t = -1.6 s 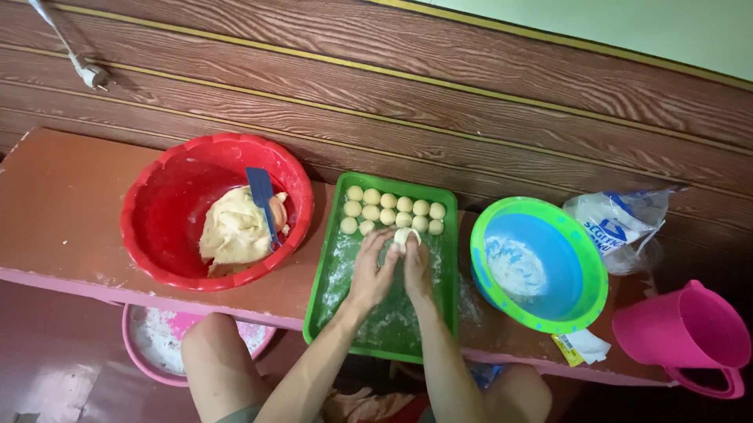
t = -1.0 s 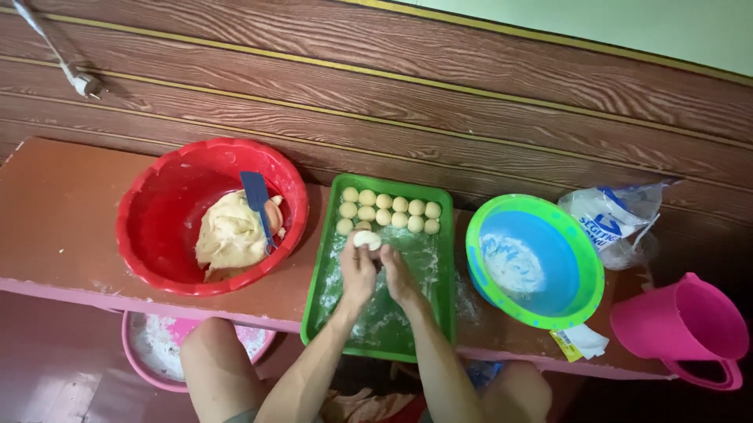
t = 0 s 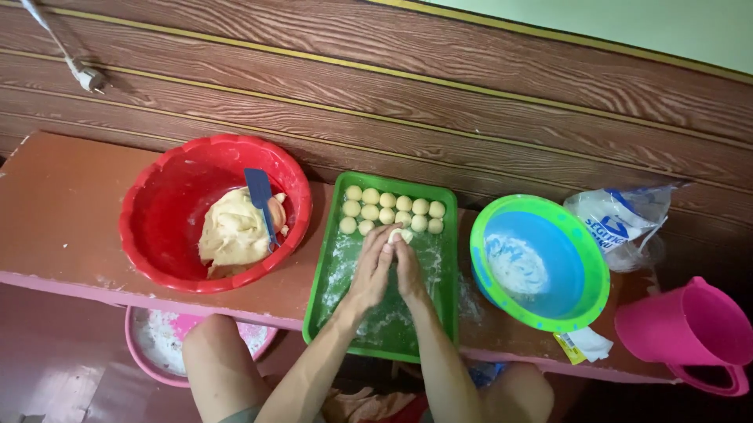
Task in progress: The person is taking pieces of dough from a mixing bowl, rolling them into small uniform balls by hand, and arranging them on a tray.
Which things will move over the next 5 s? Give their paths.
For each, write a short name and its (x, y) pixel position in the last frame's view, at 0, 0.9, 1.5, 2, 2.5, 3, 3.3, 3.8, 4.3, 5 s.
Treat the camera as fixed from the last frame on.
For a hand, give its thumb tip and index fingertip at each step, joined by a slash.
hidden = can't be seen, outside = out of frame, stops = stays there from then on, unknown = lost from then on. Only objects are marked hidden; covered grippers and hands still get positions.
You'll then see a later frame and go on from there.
small piece of pale dough: (401, 236) (363, 234) (391, 245) (410, 237) (388, 239) (373, 249) (371, 252) (388, 242) (385, 239) (358, 239)
left hand: (386, 247)/(401, 227) (365, 232)/(372, 227) (389, 245)/(396, 249) (391, 243)/(396, 238) (406, 255)/(395, 266) (384, 241)/(382, 229) (384, 240)/(390, 259) (387, 260)/(393, 218) (394, 238)/(403, 232) (364, 232)/(381, 264)
right hand: (390, 226)/(370, 247) (378, 248)/(369, 254) (400, 232)/(376, 239) (418, 230)/(397, 237) (384, 247)/(384, 238) (396, 241)/(382, 239) (397, 236)/(388, 244) (390, 237)/(375, 255) (390, 237)/(382, 230) (385, 240)/(379, 272)

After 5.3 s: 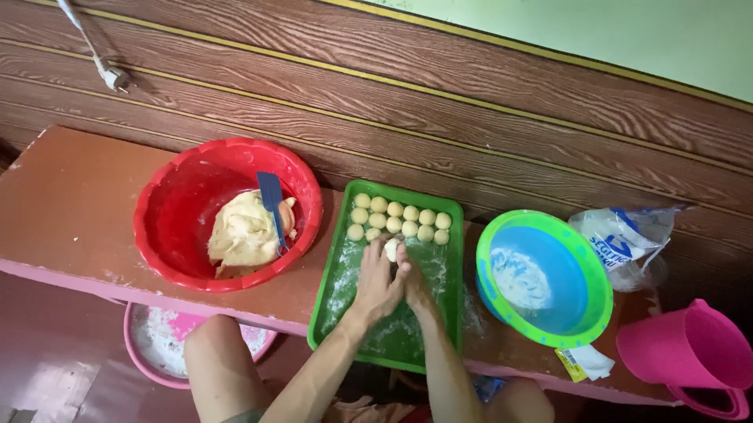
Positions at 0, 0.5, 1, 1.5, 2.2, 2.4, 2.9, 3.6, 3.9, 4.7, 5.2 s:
small piece of pale dough: (393, 249) (390, 247) (403, 248) (385, 248) (373, 243) (373, 248) (391, 245) (400, 244) (406, 244) (373, 245) (390, 244)
left hand: (411, 263)/(405, 244) (407, 259)/(392, 246) (393, 250)/(392, 234) (382, 240)/(393, 267) (376, 237)/(386, 261) (382, 233)/(387, 264) (410, 263)/(392, 243) (411, 255)/(403, 251) (392, 247)/(402, 237) (381, 241)/(387, 258) (405, 259)/(396, 245)
right hand: (399, 240)/(380, 253) (396, 244)/(386, 249) (397, 242)/(393, 261) (386, 256)/(397, 251) (402, 243)/(397, 257) (397, 243)/(386, 271) (394, 244)/(387, 248) (400, 243)/(395, 253) (405, 246)/(398, 235) (387, 250)/(385, 246) (396, 245)/(391, 242)

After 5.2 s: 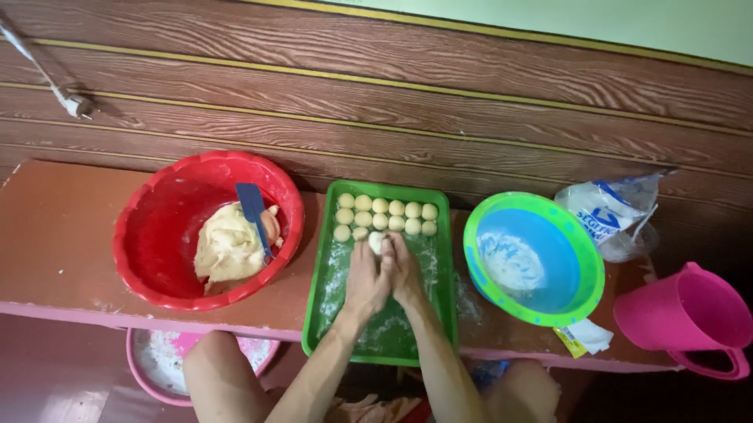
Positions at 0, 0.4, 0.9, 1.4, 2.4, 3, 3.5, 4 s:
small piece of pale dough: (378, 242) (403, 242) (377, 245) (346, 250) (400, 248) (382, 242) (359, 246) (392, 250)
left hand: (393, 256)/(384, 243) (379, 250)/(378, 233) (386, 241)/(391, 245) (351, 244)/(361, 256) (388, 253)/(388, 232) (376, 240)/(389, 243) (354, 242)/(369, 243) (378, 245)/(392, 262)
right hand: (384, 243)/(379, 241) (405, 239)/(396, 236) (387, 243)/(375, 234) (378, 244)/(379, 241) (397, 246)/(392, 269) (378, 253)/(373, 280) (357, 257)/(353, 295) (380, 238)/(372, 273)

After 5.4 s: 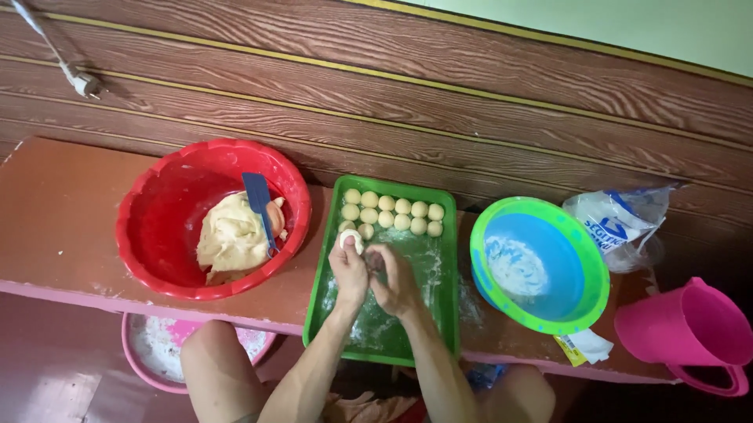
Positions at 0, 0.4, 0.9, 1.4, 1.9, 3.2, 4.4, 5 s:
small piece of pale dough: (351, 241) (386, 244) (389, 242) (399, 237) (352, 238) (391, 247) stops
left hand: (349, 234)/(360, 244) (389, 257)/(400, 238) (389, 250)/(379, 217) (393, 239)/(397, 232) (355, 230)/(376, 247) (406, 255)/(405, 250) (397, 256)/(389, 226) (402, 257)/(406, 243)
right hand: (365, 275)/(361, 255) (383, 239)/(368, 254) (394, 231)/(374, 242) (392, 243)/(394, 251) (379, 262)/(377, 236) (395, 241)/(383, 238) (394, 250)/(388, 258) (402, 230)/(378, 249)

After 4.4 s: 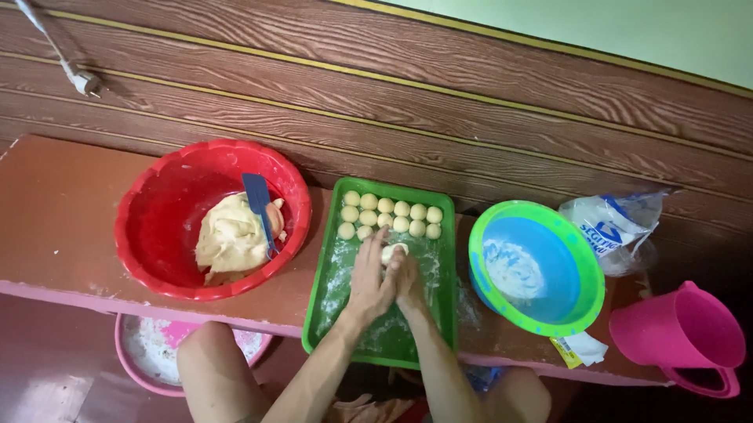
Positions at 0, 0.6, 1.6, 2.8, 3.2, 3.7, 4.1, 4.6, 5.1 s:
small piece of pale dough: (394, 253) (393, 253) (388, 252) (392, 255) (368, 260) (364, 258) hidden hidden hidden
left hand: (399, 257)/(391, 227) (403, 258)/(407, 244) (404, 265)/(398, 239) (405, 258)/(407, 239) (357, 240)/(367, 269) (349, 242)/(365, 275) (364, 241)/(378, 250) (394, 249)/(397, 230) (372, 275)/(384, 230)
right hand: (395, 251)/(388, 260) (403, 231)/(379, 249) (387, 242)/(379, 254) (396, 240)/(384, 247) (372, 260)/(358, 282) (382, 250)/(373, 276) (398, 244)/(389, 238) (409, 241)/(407, 205) (421, 278)/(425, 224)

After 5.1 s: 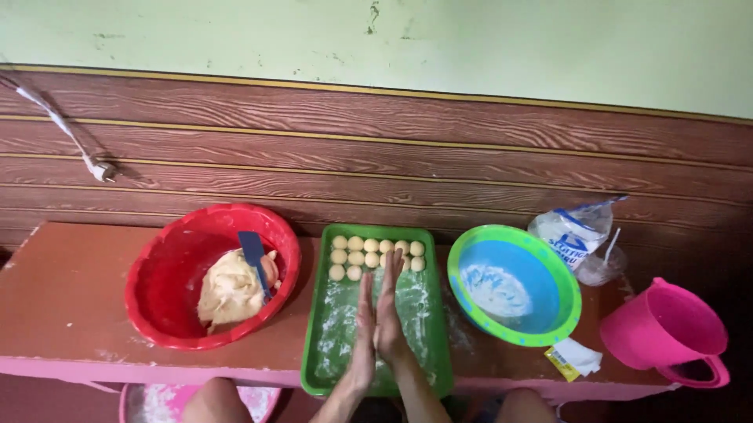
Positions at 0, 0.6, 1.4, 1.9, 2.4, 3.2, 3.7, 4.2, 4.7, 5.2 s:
small piece of pale dough: hidden (373, 349) (347, 343) (332, 340) (353, 334) (393, 314) (381, 296) (391, 295) (390, 288) (384, 292)
left hand: (349, 301)/(360, 263) (345, 323)/(359, 259) (349, 317)/(361, 282) (308, 308)/(323, 267) (320, 298)/(334, 257) (366, 303)/(378, 242) (346, 301)/(359, 235) (376, 305)/(389, 232) (361, 277)/(384, 204) (316, 297)/(357, 212)
right hand: (390, 297)/(393, 251) (384, 327)/(386, 262) (351, 293)/(365, 246) (337, 319)/(334, 246) (367, 298)/(362, 240) (421, 259)/(410, 223) (430, 241)/(432, 205) (435, 263)/(422, 217) (420, 255)/(419, 201) (445, 240)/(438, 197)

